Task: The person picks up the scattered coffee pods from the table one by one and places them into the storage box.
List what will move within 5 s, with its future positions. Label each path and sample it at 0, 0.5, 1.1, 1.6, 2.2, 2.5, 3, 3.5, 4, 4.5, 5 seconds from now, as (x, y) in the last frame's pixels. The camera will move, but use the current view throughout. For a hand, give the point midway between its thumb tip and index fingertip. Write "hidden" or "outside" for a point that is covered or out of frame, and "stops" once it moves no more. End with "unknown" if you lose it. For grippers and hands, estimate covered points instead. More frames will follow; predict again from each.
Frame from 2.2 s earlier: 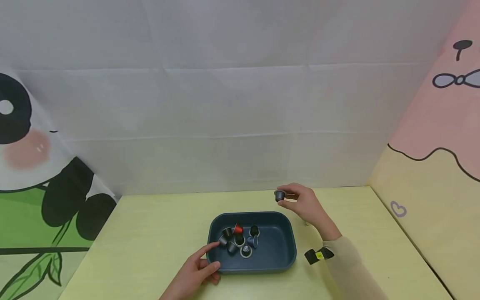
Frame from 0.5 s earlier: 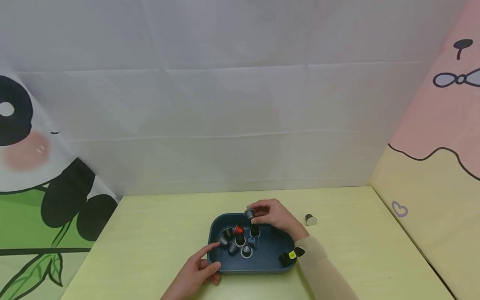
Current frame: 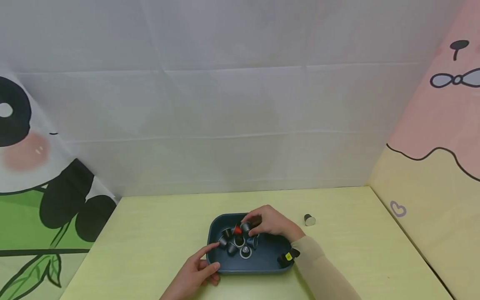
right hand: (239, 228) (239, 231) (238, 225) (240, 211) (267, 192) (282, 194) (298, 208) (299, 216) (300, 219) (301, 218) (300, 214)

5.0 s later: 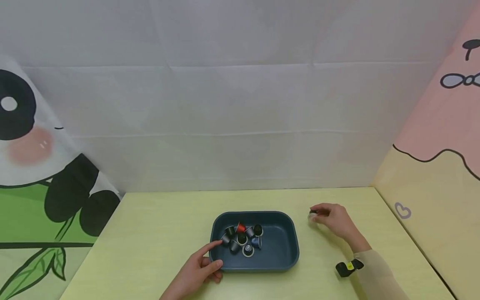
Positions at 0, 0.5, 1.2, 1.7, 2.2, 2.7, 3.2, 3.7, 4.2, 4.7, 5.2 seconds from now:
dark coffee pod with silver lid: (313, 215) (306, 209) (289, 201) (274, 197) (265, 195) (253, 206) (241, 228) (238, 238) (238, 238) (241, 242) (241, 242)
right hand: (303, 213) (297, 208) (280, 199) (266, 195) (258, 193) (246, 205) (233, 228) (230, 237) (229, 237) (234, 219) (257, 201)

